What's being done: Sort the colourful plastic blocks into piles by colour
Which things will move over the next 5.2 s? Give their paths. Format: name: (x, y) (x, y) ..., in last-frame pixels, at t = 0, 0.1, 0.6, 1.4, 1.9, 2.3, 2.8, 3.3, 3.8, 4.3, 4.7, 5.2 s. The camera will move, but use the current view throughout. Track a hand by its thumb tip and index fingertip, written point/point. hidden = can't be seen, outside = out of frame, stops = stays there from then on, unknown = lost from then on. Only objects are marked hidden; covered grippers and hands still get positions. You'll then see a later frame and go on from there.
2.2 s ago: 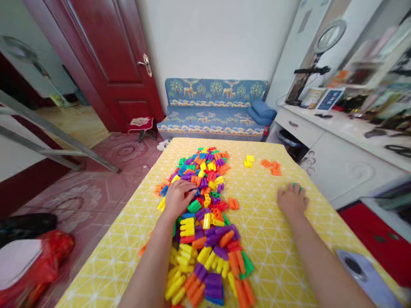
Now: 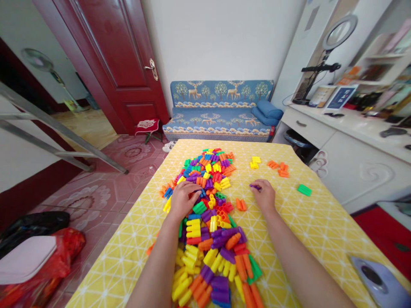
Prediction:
purple plastic block: (256, 186) (256, 179) (255, 177) stops
yellow plastic block: (225, 183) (225, 183) (225, 183) (222, 184) (256, 191) (239, 177) (242, 172) (245, 166) (248, 161) stops
red plastic block: hidden hidden hidden hidden hidden hidden hidden hidden hidden (232, 183) (236, 190) (237, 194)
left hand: (200, 192)/(203, 189) (200, 192)/(203, 189) (200, 192)/(203, 189) (200, 192)/(203, 189) (200, 192)/(203, 189) (200, 191)/(203, 189) (200, 192)/(203, 189) (200, 192)/(203, 189) (200, 192)/(203, 189) (200, 192)/(203, 190) (224, 195)/(227, 192) (230, 197)/(234, 197)
right hand: (253, 187)/(251, 186) (253, 181)/(251, 180) (252, 178)/(250, 177) (221, 187)/(222, 179) (258, 190)/(260, 186) (241, 182)/(236, 180) (239, 168)/(243, 164) (237, 166)/(246, 157) (219, 181)/(221, 167) (240, 185)/(236, 183) (239, 195)/(239, 187) (238, 194)/(236, 189)

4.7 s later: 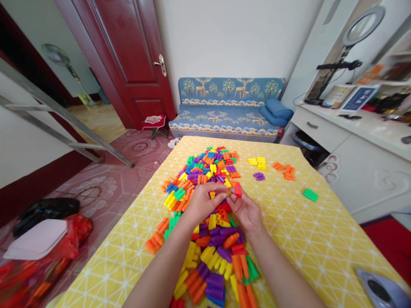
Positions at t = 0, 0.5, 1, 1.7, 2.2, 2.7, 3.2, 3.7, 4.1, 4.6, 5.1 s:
red plastic block: (238, 190) (238, 194) (230, 195) (235, 189) (264, 196) stops
orange plastic block: (242, 207) (242, 207) (242, 207) (242, 207) (242, 207) (242, 207) (242, 207) (244, 205) (248, 195) (244, 195) (280, 185)
left hand: (224, 194)/(228, 191) (230, 196)/(235, 196) (218, 198)/(222, 201) (214, 195)/(215, 197) (218, 194)/(216, 200) stops
right hand: (240, 195)/(240, 187) (240, 194)/(238, 188) (231, 196)/(231, 191) (237, 190)/(235, 184) (264, 191)/(263, 191) (261, 197)/(262, 192) (264, 193)/(264, 188) (243, 208)/(243, 203) (248, 196)/(249, 194) (243, 197)/(246, 191) (279, 187)/(282, 186)

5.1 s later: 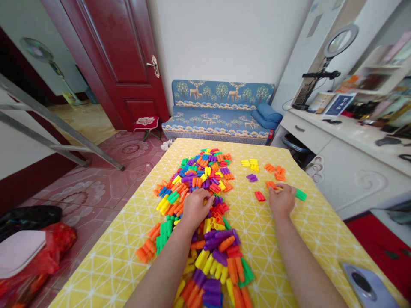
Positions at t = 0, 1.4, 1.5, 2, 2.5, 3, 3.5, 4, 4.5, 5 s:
orange plastic block: hidden hidden hidden (228, 185) (228, 185) (228, 185) (227, 189) (237, 204) (250, 215) (272, 183)
right hand: (271, 187)/(273, 186) (261, 177)/(260, 170) (260, 176)/(261, 169) (261, 173)/(266, 167) (260, 171)/(265, 165) (262, 176)/(265, 173) (224, 194)/(221, 182) (238, 198)/(235, 200) (250, 215)/(250, 205) (272, 185)/(275, 183)

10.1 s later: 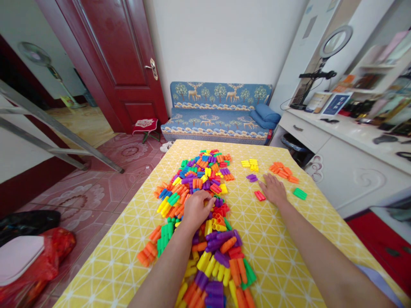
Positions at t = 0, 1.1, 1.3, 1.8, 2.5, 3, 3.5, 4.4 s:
purple plastic block: (225, 171) (225, 173) (225, 174) (224, 174) (233, 169) (266, 181) (260, 179) (260, 179)
orange plastic block: (229, 177) (229, 177) (229, 177) (229, 177) (229, 177) (229, 177) (229, 177) (236, 185)
right hand: (261, 182)/(265, 175) (226, 177)/(222, 172) (227, 177)/(223, 173) (223, 179)/(222, 171) (232, 173)/(234, 167) (263, 183)/(267, 180) (245, 183)/(242, 179) (238, 188)/(236, 184)

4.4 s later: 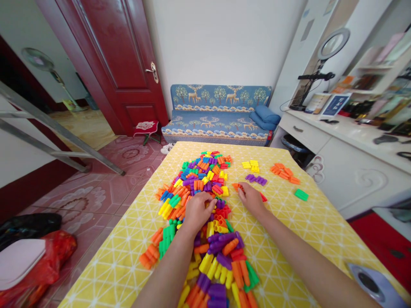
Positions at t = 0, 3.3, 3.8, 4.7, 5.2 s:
purple plastic block: (220, 204) (220, 204) (222, 202) (243, 190) (252, 185)
right hand: (240, 190)/(237, 186) (236, 195)/(236, 187) (222, 202)/(222, 201) (240, 197)/(240, 190) (243, 197)/(245, 191)

